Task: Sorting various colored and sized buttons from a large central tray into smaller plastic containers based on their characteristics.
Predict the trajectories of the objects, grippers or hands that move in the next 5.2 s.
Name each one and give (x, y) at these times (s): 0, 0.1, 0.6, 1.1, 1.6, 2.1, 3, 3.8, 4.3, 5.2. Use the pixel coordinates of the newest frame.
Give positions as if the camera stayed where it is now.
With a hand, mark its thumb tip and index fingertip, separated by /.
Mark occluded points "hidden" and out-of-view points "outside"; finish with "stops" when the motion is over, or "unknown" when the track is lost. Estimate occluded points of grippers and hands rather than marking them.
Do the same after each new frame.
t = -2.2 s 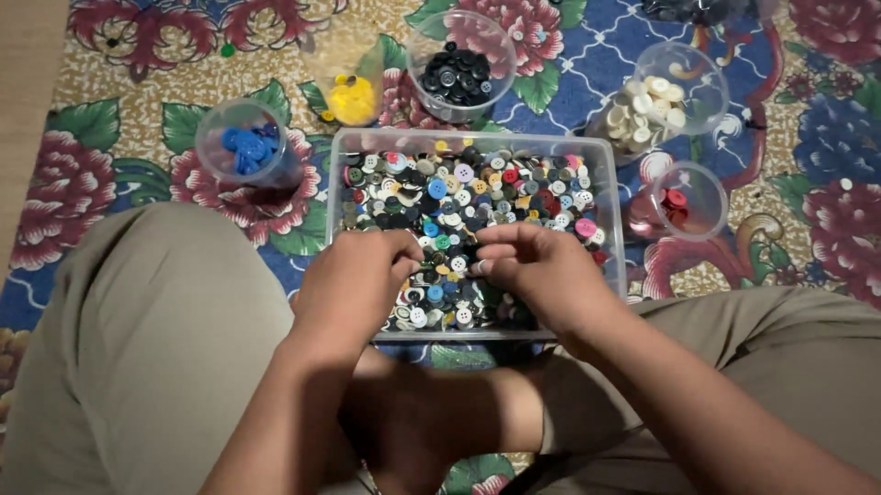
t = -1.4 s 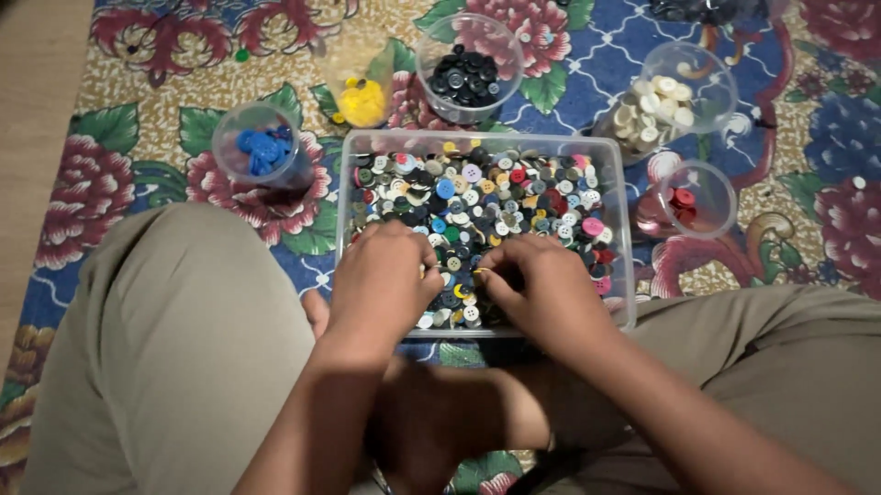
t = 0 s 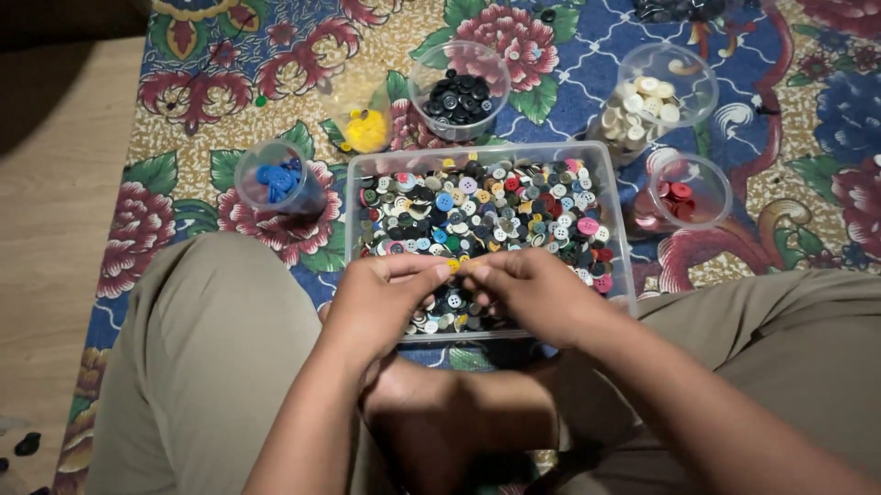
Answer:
left hand: (442, 276)/(446, 262) (444, 273)/(443, 263) (441, 259)/(439, 254) (337, 109)/(335, 124) (406, 248)/(401, 245) (473, 300)/(475, 287) (468, 279)/(471, 272) (377, 123)/(382, 136) (439, 229)/(431, 219) (460, 274)/(462, 264)
right hand: (478, 272)/(462, 279) (470, 280)/(460, 276) (474, 266)/(469, 260) (496, 260)/(480, 250) (524, 267)/(511, 255) (498, 287)/(487, 275) (490, 266)/(480, 259) (512, 263)/(489, 245) (524, 275)/(501, 255) (516, 282)/(509, 268)

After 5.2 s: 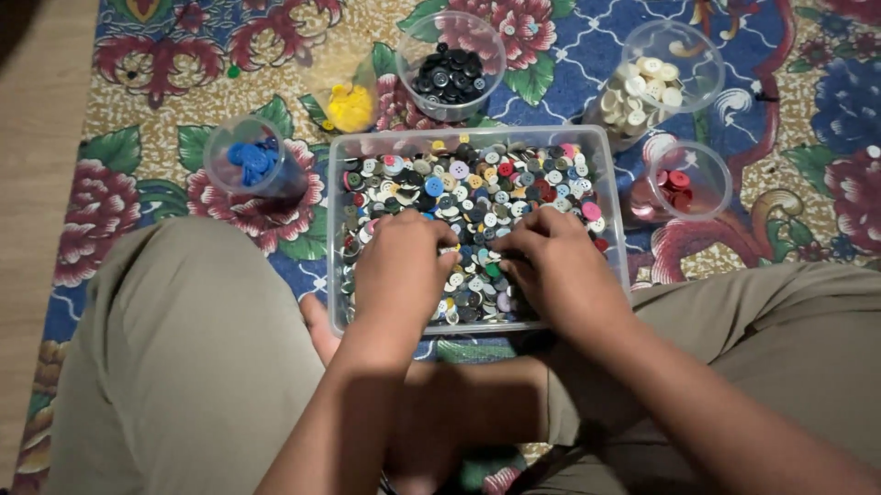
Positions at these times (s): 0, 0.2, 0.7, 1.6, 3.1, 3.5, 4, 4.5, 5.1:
left hand: (449, 259)/(451, 249) (448, 257)/(449, 250) (443, 254)/(440, 251) (397, 129)/(405, 144) (465, 263)/(463, 245) (445, 273)/(444, 273) (428, 276)/(426, 277) (443, 302)/(442, 281) (440, 300)/(444, 280)
right hand: (507, 267)/(501, 253) (522, 259)/(509, 247) (502, 259)/(493, 245) (509, 268)/(500, 256) (536, 260)/(529, 221) (522, 250)/(527, 208) (446, 281)/(422, 252) (546, 221)/(549, 169) (511, 229)/(497, 213)

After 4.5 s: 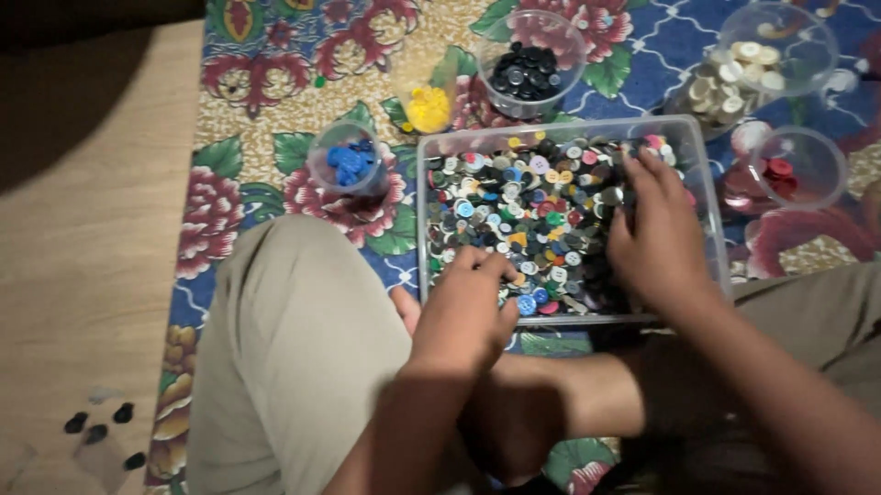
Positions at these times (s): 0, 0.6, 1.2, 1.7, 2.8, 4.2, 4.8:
small yellow button: hidden hidden hidden (575, 205) (524, 252) (498, 265) (505, 255)
left hand: (512, 305)/(510, 283) (508, 302)/(512, 282) (508, 303)/(513, 282) (508, 306)/(514, 285) (524, 266)/(526, 251) (492, 275)/(493, 275) (500, 263)/(499, 265)
right hand: (620, 219)/(624, 164) (581, 228)/(565, 212) (579, 223)/(576, 208) (586, 220)/(584, 193) (535, 260)/(532, 252) (571, 239)/(569, 208) (646, 220)/(619, 197)

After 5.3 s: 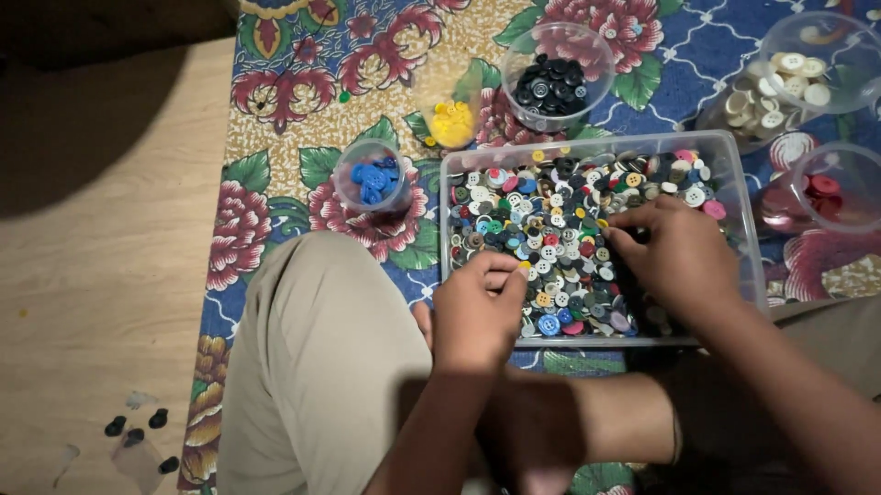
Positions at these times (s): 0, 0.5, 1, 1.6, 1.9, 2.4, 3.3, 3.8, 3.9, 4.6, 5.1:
small yellow button: (603, 224) (619, 233) (639, 220) (556, 281) (560, 282) (562, 284) (571, 289) (599, 265) (603, 265) (609, 263) (592, 255)
small yellow button: hidden hidden hidden hidden hidden hidden (638, 225) (652, 254) hidden hidden hidden
left hand: (520, 275)/(521, 278) (467, 128)/(483, 131) (606, 236)/(608, 208) (547, 285)/(553, 286) (550, 291)/(554, 290) (556, 290)/(564, 294) (561, 296)/(568, 295) (592, 273)/(596, 270) (595, 274)/(600, 271) (599, 268)/(604, 262) (586, 266)/(587, 258)
right hand: (617, 239)/(620, 232) (622, 253)/(630, 238) (652, 233)/(637, 238) (672, 285)/(670, 262) (648, 260)/(656, 237) (695, 230)/(679, 239) (645, 252)/(651, 249) (642, 269)/(650, 270) (619, 280)/(624, 277) (631, 280)/(608, 271) (608, 276)/(575, 268)

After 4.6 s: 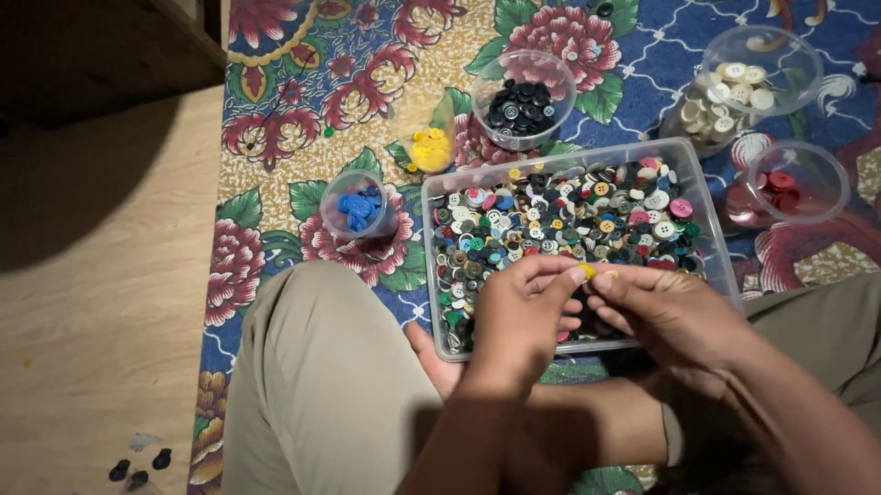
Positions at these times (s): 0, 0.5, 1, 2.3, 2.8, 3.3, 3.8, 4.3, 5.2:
small yellow button: (585, 271) (568, 265) (554, 250) hidden hidden hidden hidden hidden hidden
left hand: (574, 277)/(579, 270) (562, 276)/(563, 268) (548, 255)/(547, 250) (519, 285)/(538, 294) (565, 318)/(555, 266) (525, 293)/(523, 250) (500, 301)/(499, 262) (520, 303)/(516, 277) (414, 135)/(409, 131)
right hand: (608, 285)/(587, 279) (585, 284)/(555, 278) (582, 273)/(584, 237) (690, 286)/(642, 276) (634, 284)/(603, 256) (576, 269)/(591, 217) (636, 279)/(613, 240) (619, 253)/(622, 251) (631, 281)/(638, 245)

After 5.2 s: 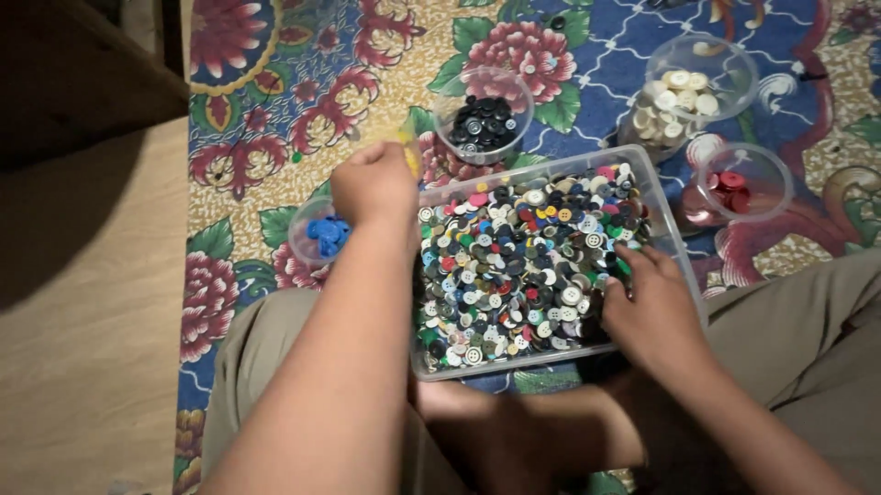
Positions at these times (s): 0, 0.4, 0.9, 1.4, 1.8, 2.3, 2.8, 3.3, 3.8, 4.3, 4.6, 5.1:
small yellow button: hidden hidden hidden hidden hidden (592, 258) (572, 265) (549, 272) (523, 280) (478, 288) (490, 290) (477, 287)
left hand: (390, 148)/(385, 144) (502, 213)/(498, 204) (486, 274)/(482, 257) (482, 279)/(481, 258) (515, 317)/(512, 288) (513, 329)/(516, 311) (531, 297)/(530, 263) (523, 310)/(525, 283) (510, 296)/(519, 292) (475, 302)/(477, 300) (489, 299)/(492, 304) (476, 299)/(481, 303)
right hand: (609, 283)/(614, 248) (553, 271)/(546, 242) (591, 259)/(608, 226) (528, 291)/(499, 246) (610, 263)/(601, 250) (605, 273)/(605, 269) (615, 276)/(603, 255) (600, 261)/(602, 252) (547, 291)/(532, 284) (596, 263)/(598, 246) (550, 258)/(556, 239) (569, 245)/(567, 231)

